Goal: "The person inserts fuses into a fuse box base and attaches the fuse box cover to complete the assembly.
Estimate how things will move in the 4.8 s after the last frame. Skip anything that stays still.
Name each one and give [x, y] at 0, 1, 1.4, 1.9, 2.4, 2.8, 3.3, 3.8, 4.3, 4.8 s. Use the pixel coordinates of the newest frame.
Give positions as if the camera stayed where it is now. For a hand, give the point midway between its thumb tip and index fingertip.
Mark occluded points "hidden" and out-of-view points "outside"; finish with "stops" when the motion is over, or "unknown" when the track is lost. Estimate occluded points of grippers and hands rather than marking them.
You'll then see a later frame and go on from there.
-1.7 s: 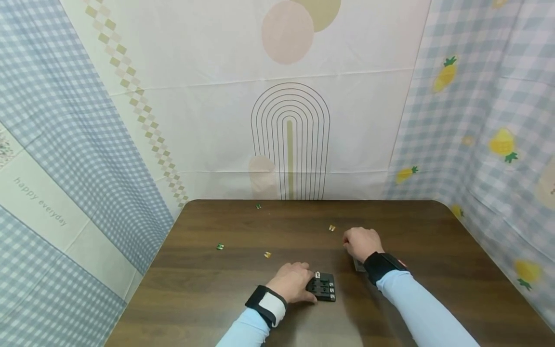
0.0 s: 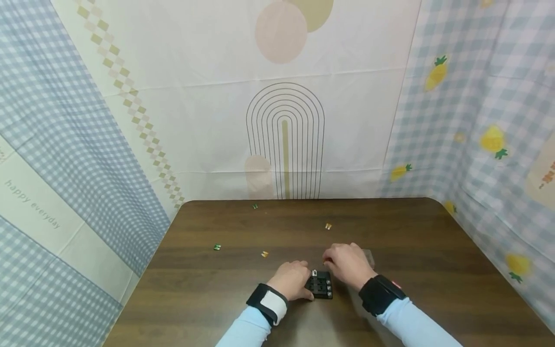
orange blade fuse: [326, 265] [320, 275] [319, 280] hidden hidden hidden hidden hidden hidden hidden
right hand: [327, 263] [324, 275] [323, 281] stops

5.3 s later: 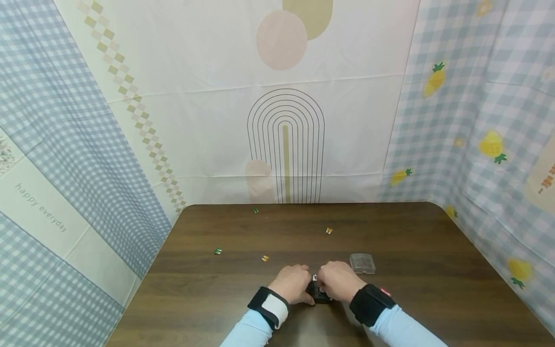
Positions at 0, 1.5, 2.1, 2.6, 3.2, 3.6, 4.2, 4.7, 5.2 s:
right hand: [324, 288] [324, 275] [333, 258] [336, 245] [336, 237] [335, 233] [333, 233] [331, 232] [329, 231]

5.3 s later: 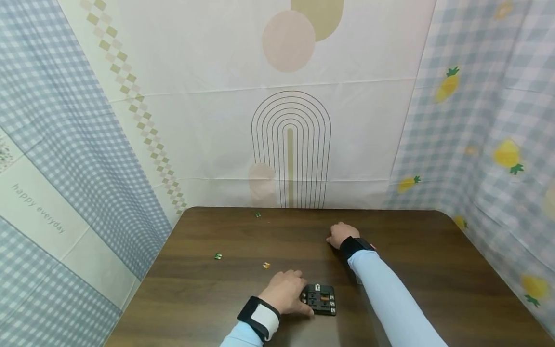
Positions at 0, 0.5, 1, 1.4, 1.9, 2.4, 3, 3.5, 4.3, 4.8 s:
orange blade fuse: [331, 240] [331, 241] [331, 243] hidden hidden hidden [333, 244] [333, 246] [328, 254] [329, 257]
right hand: [333, 238] [335, 240] [336, 239] [336, 237] [337, 239] [337, 243] [337, 244] [335, 246] [331, 254] [331, 258]

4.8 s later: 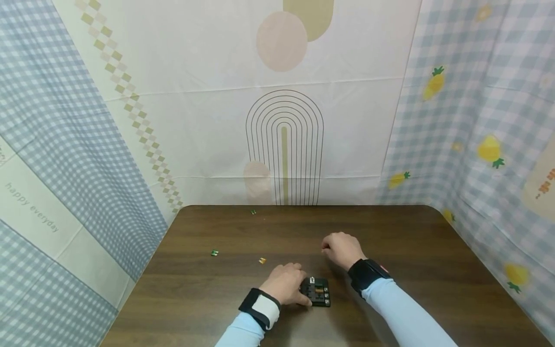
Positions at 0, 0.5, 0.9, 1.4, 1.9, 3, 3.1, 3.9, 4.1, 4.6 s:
orange blade fuse: [323, 251] [323, 256] [323, 260] [323, 266] [320, 272] hidden hidden hidden hidden hidden
right hand: [325, 252] [324, 258] [323, 260] [324, 267] [321, 273] [322, 294] stops

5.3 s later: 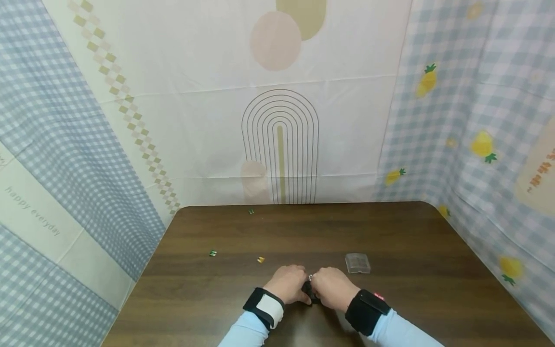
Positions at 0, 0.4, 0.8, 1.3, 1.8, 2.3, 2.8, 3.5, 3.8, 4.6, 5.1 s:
left hand: [309, 295] [309, 295] [310, 295] [309, 295] [309, 295] [307, 290] [298, 279] [285, 269] [278, 263] [266, 261] [265, 261]

